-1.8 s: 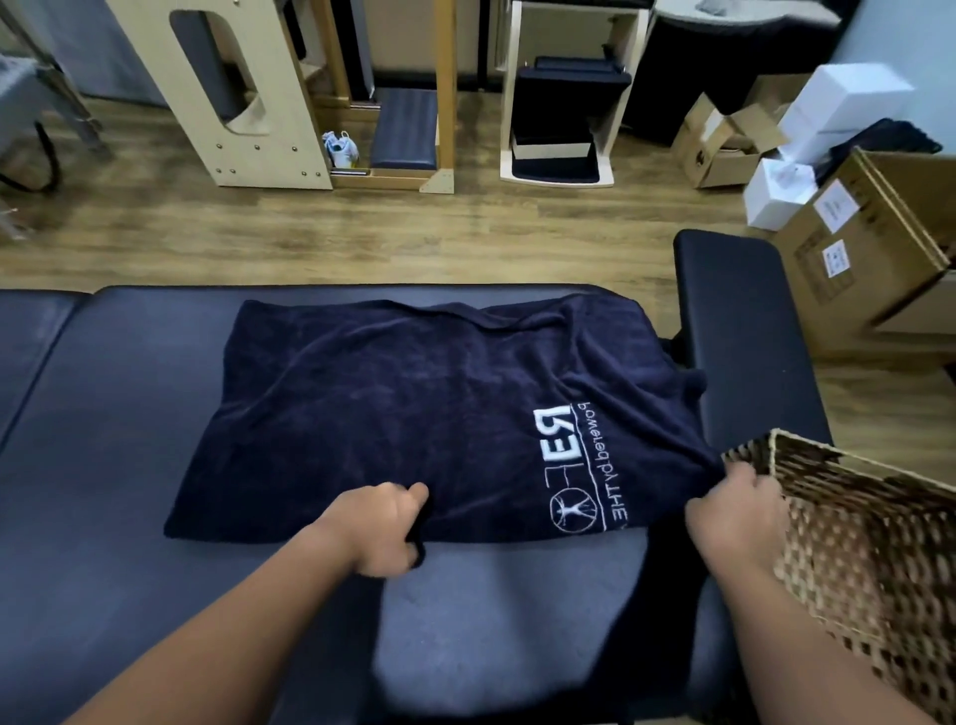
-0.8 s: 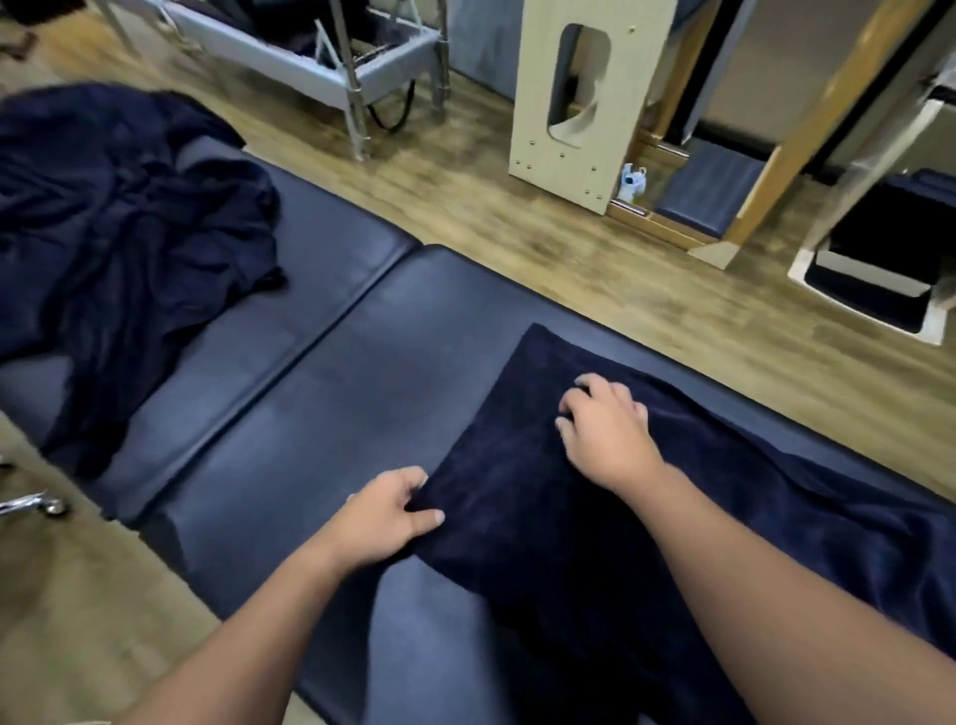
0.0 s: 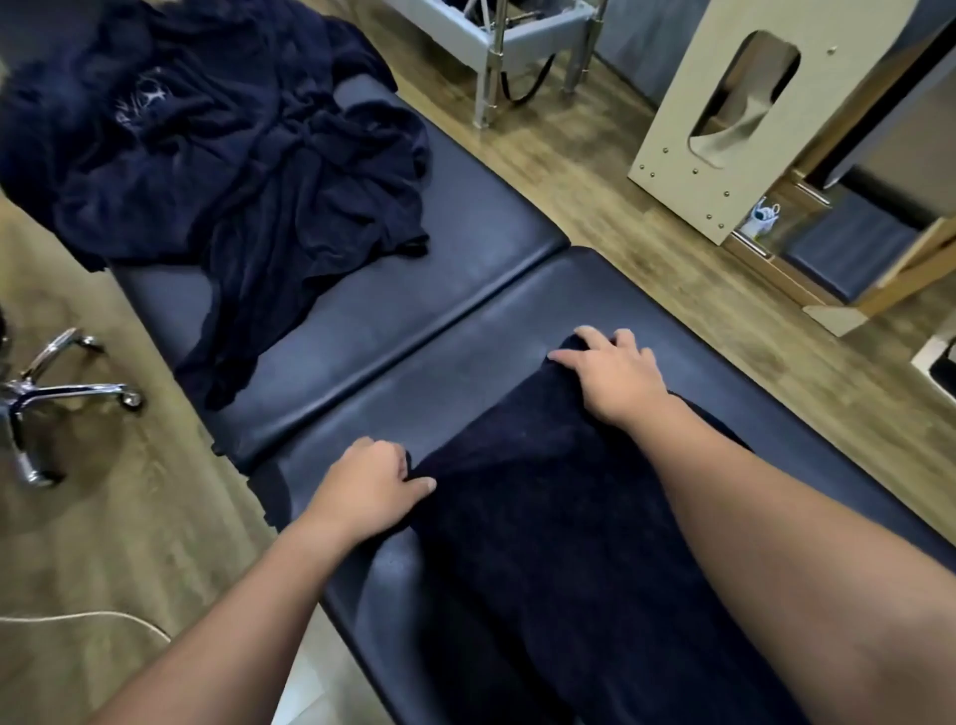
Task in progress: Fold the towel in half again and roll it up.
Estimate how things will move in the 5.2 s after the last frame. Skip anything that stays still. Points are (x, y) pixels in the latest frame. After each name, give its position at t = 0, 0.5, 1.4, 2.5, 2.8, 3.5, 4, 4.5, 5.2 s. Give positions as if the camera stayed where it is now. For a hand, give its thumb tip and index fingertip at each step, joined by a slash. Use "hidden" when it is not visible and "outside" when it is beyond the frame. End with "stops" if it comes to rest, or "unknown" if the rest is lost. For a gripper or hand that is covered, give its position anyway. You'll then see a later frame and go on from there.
dark blue towel with white logo: (605, 576) (633, 590) outside outside outside outside outside outside outside
left hand: (426, 477)/(394, 490) (451, 515)/(479, 506) outside outside outside outside outside/(926, 627) outside/(818, 668) outside
right hand: (595, 371)/(553, 346) (631, 363)/(616, 365) outside outside outside outside outside outside outside

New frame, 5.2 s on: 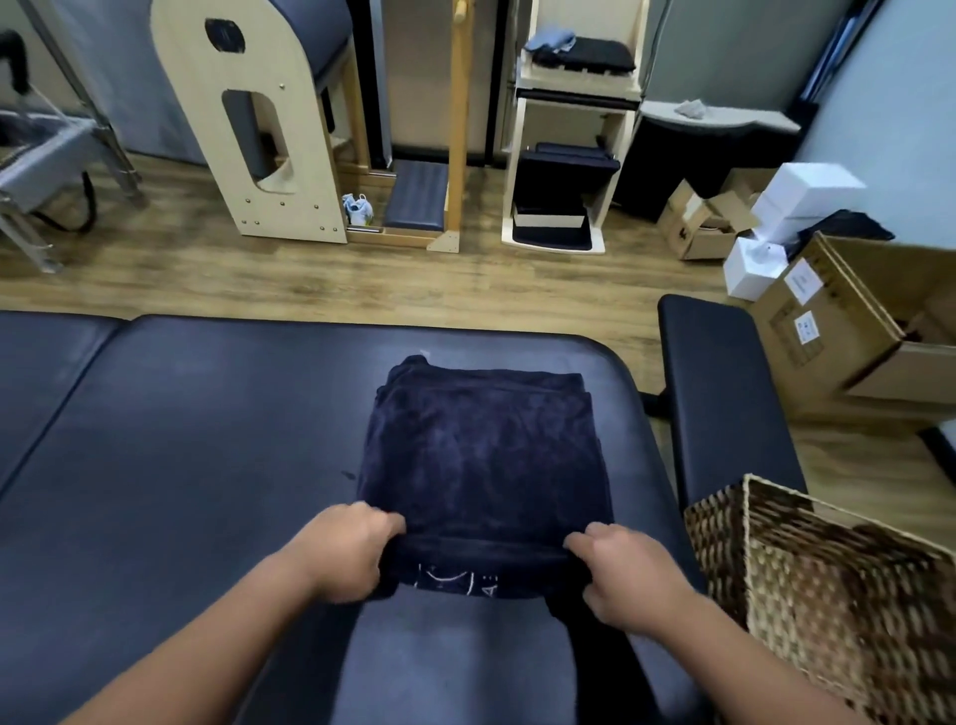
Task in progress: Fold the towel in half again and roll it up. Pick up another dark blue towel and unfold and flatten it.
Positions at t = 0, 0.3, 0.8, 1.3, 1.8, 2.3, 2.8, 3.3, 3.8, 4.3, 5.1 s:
dark blue towel with white logo: (485, 478) (486, 430) (486, 407) (491, 412) (494, 416) (542, 361) (548, 355) (483, 365) stops
left hand: (374, 566)/(388, 546) (374, 406)/(382, 386) (435, 396)/(403, 368) (433, 391)/(424, 368) (438, 442)/(418, 399) (498, 376)/(481, 344) (476, 387)/(459, 354) (260, 715)/outside outside outside outside
right hand: (597, 589)/(576, 559) (596, 428)/(593, 402) (554, 352)/(568, 373) (507, 397)/(532, 375) (514, 439)/(537, 403) (566, 372)/(587, 347) (543, 393)/(566, 354) (366, 645)/(387, 600) outside outside outside

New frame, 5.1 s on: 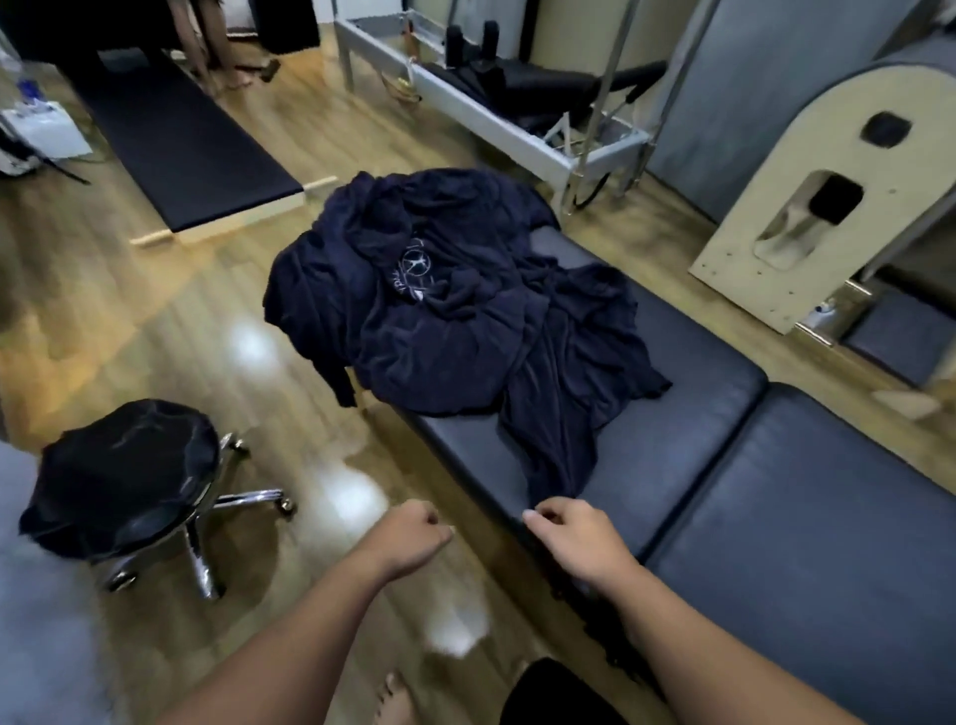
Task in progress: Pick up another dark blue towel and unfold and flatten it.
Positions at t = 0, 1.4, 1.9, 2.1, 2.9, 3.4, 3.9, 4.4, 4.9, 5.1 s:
dark blue towel with white logo: (485, 321) (531, 345) (554, 375) (553, 383) (701, 512) (797, 601) (814, 619) (893, 650) (842, 629) (828, 608)
left hand: (451, 528)/(438, 545) (588, 371)/(583, 375) (621, 371)/(643, 357) (630, 366)/(624, 368) (877, 473)/(888, 470) (912, 563)/(901, 556) (955, 608)/(954, 595) outside outside outside
right hand: (525, 508)/(530, 516) (654, 487)/(640, 476) (593, 460)/(636, 505) (583, 483)/(628, 490) outside outside outside outside outside outside

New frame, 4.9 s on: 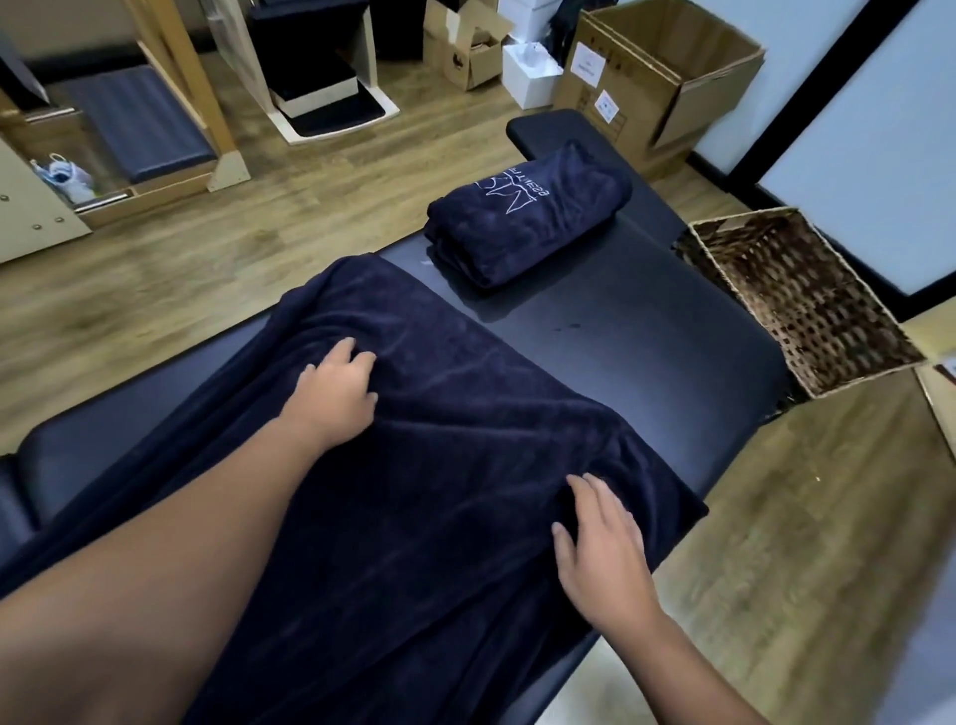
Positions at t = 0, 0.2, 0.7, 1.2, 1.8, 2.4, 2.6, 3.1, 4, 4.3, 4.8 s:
dark blue towel with white logo: (373, 538) (343, 574) outside outside outside outside outside (58, 652) outside outside outside
left hand: (377, 397)/(372, 361) (416, 451)/(401, 455) outside outside outside outside outside outside outside outside unknown
right hand: (558, 528)/(566, 484) (595, 622)/(580, 601) outside/(534, 684) (561, 697)/(544, 689) outside (161, 724)/(169, 723) (83, 565)/(85, 545) (95, 381)/(98, 370) outside outside outside

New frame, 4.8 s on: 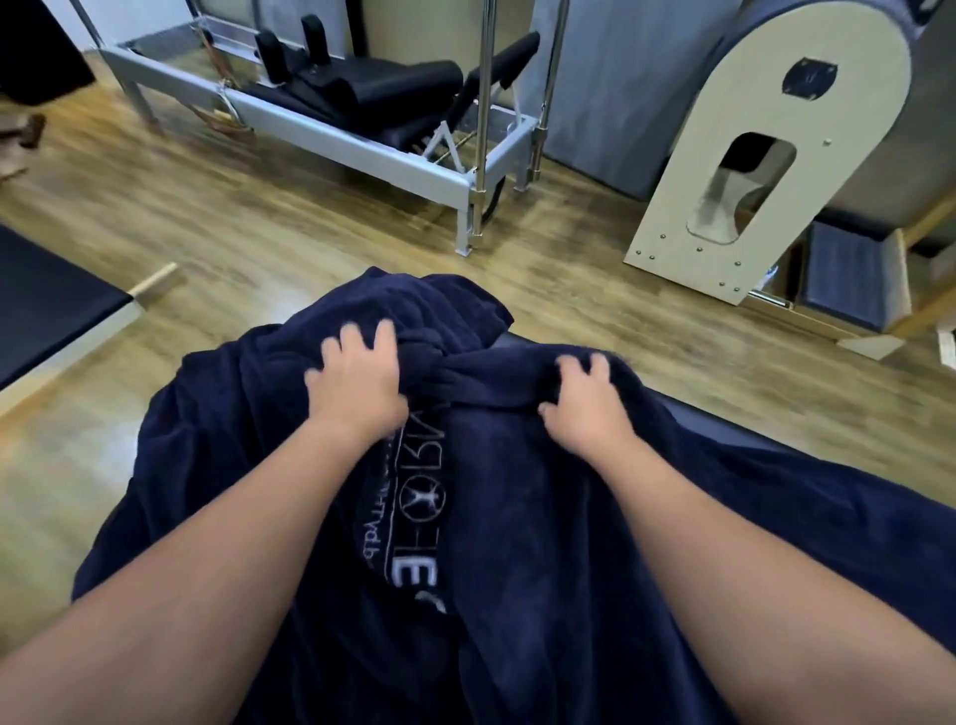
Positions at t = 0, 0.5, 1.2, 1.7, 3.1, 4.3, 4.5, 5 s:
dark blue towel with white logo: (627, 553) (630, 551) (655, 577) (702, 640) outside outside outside outside
left hand: (405, 399)/(382, 333) (379, 477)/(351, 476) (395, 447)/(454, 396) (485, 401)/(486, 398) (749, 531)/(746, 524) outside outside outside
right hand: (545, 407)/(561, 370) (449, 525)/(449, 490) (454, 512)/(470, 498) (485, 567)/(464, 492) outside outside outside outside

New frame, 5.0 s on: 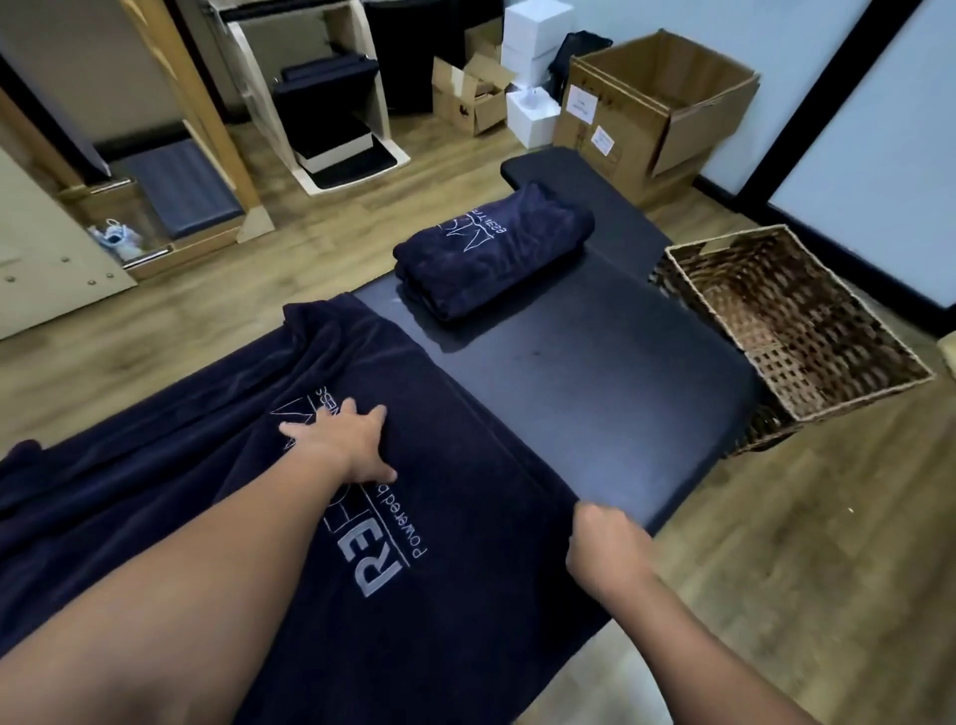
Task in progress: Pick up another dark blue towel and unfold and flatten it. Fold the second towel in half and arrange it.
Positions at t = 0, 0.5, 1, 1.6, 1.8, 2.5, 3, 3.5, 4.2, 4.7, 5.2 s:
dark blue towel with white logo: (314, 523) (279, 535) (270, 530) (234, 528) (221, 512) (229, 521) (269, 540) (285, 606) outside outside outside
left hand: (395, 474)/(382, 402) (397, 478)/(363, 412) (215, 471)/(173, 466) (1, 501)/outside outside outside outside outside outside outside outside
right hand: (589, 537)/(581, 532) (566, 510)/(557, 494) (405, 428)/(406, 417) (310, 342)/(302, 337) (288, 296)/(306, 293) (168, 466)/(174, 429) outside/(186, 686) outside outside outside outside

